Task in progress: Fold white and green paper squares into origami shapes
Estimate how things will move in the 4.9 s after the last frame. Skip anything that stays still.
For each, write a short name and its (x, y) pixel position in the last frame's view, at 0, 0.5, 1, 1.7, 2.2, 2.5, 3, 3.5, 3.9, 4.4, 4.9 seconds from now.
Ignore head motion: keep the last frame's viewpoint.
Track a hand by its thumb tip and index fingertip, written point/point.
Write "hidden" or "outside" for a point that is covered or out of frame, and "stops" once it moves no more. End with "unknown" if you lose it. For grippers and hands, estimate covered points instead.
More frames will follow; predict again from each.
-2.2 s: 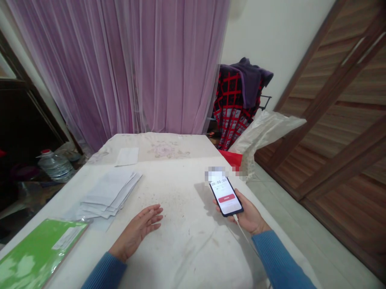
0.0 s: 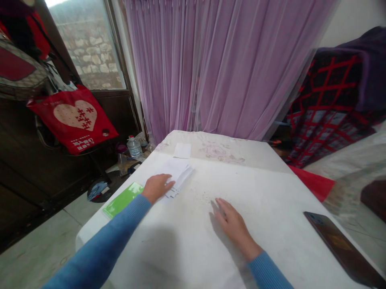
white paper sheet: hidden hidden (175, 173) (174, 170) (217, 204) (221, 203) (221, 197) (220, 195) (222, 196) (222, 196) (219, 192)
left hand: (172, 181)/(170, 177) (171, 174)/(164, 167) (167, 185)/(162, 168) (173, 182)/(176, 181) (205, 217)/(212, 207) (207, 217)/(213, 211) (212, 194)/(208, 196) (210, 195)/(206, 183) (217, 199)/(217, 192) (225, 211)/(224, 197) (216, 200)/(222, 195)
right hand: (214, 210)/(213, 199) (181, 174)/(181, 174) (187, 180)/(186, 176) (200, 200)/(199, 191) (236, 222)/(222, 214) (234, 223)/(227, 218) (232, 199)/(234, 206) (233, 196)/(235, 201) (233, 196)/(235, 202) (233, 196)/(234, 200) (228, 197)/(223, 186)

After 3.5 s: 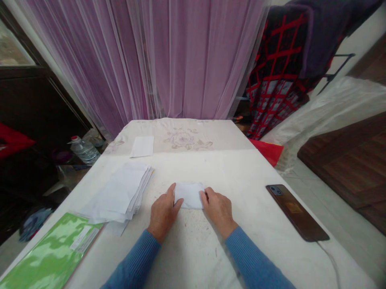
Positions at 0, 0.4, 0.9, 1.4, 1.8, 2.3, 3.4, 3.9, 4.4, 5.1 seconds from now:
left hand: (179, 199)/(173, 186) (185, 203)/(186, 194) (195, 215)/(193, 197) (186, 204)/(192, 195) (182, 200)/(183, 188) (180, 188)/(178, 188) (177, 183)/(176, 189) (176, 184)/(175, 188) (172, 189)/(178, 180) (186, 205)/(184, 188)
right hand: (203, 193)/(206, 197) (203, 192)/(206, 197) (203, 192)/(205, 196) (197, 198)/(192, 185) (193, 202)/(190, 189) (196, 196)/(192, 185) (194, 188)/(195, 194) (195, 187)/(194, 193) (194, 188)/(194, 191) (194, 190)/(189, 185)

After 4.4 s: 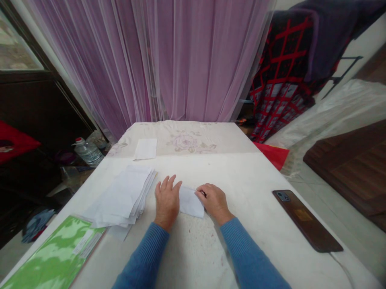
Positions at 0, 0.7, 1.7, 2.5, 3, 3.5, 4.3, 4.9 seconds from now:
left hand: (176, 191)/(182, 183) (190, 208)/(188, 191) (179, 206)/(184, 191) (182, 220)/(183, 204) (184, 214)/(180, 210) (188, 212)/(188, 212) (181, 221)/(183, 220) (178, 210)/(177, 196)
right hand: (198, 191)/(197, 194) (198, 193)/(192, 188) (200, 235)/(195, 215) (203, 235)/(197, 217) (201, 215)/(197, 215) (197, 211)/(196, 214) (204, 213)/(202, 215) (203, 202)/(204, 209)

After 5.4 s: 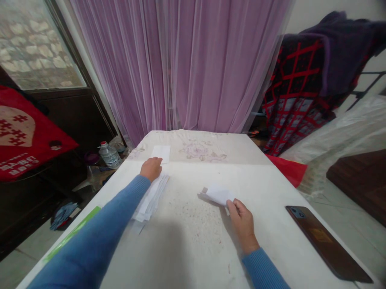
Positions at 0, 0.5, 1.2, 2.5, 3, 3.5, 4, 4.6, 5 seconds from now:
white paper sheet: (217, 195) (217, 196) (218, 195) (250, 191) (247, 190) (239, 189) (204, 223) (204, 219) (202, 216)
small white paper piece: (161, 153) (161, 154) (157, 147) (206, 174) (162, 147) (148, 159) stops
left hand: (160, 167)/(163, 164) (160, 164)/(159, 160) (151, 151)/(152, 150) (186, 181)/(190, 176) (160, 161)/(162, 154) (165, 190)/(164, 178) (189, 227)/(195, 228) (193, 225)/(189, 230) (195, 219)/(191, 224)
right hand: (228, 201)/(229, 209) (228, 201)/(229, 211) (228, 200)/(232, 212) (261, 199)/(255, 207) (256, 198)/(253, 208) (244, 198)/(242, 204) (220, 236)/(210, 227) (214, 226)/(218, 238) (214, 216)/(218, 225)

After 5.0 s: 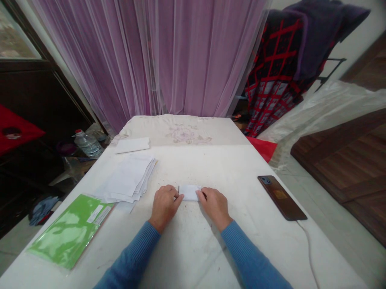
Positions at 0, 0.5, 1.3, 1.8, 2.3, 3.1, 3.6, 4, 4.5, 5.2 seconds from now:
left hand: (182, 196)/(178, 200) (180, 195)/(179, 192) (195, 212)/(195, 198) (192, 209)/(194, 200) (191, 207)/(192, 203) (186, 205)/(192, 201) (178, 210)/(184, 204) (177, 209)/(183, 204) (175, 206)/(179, 202) (184, 204)/(186, 193)
right hand: (199, 191)/(202, 199) (198, 192)/(202, 198) (199, 190)/(202, 197) (198, 191)/(201, 198) (197, 192)/(201, 195) (193, 201)/(188, 190) (194, 212)/(191, 197) (194, 217)/(192, 202) (199, 216)/(197, 202) (200, 214)/(197, 203)

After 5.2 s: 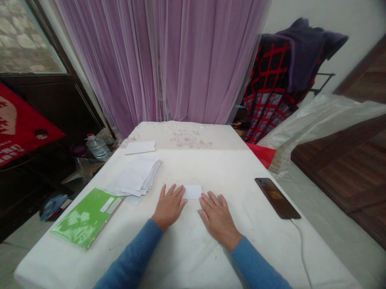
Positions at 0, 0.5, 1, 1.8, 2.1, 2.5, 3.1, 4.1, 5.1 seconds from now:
left hand: (185, 199)/(188, 190) (181, 193)/(184, 187) (179, 193)/(182, 187) (179, 197)/(181, 183) (179, 197)/(181, 182) (177, 197)/(181, 182) (182, 192)/(182, 187) (183, 199)/(188, 195) (189, 187)/(193, 186)
right hand: (201, 209)/(198, 200) (187, 202)/(189, 189) (190, 202)/(191, 191) (197, 210)/(196, 199) (185, 208)/(183, 195) (200, 204)/(198, 193) (205, 203)/(204, 193) (206, 200)/(200, 186) (201, 188)/(198, 183)

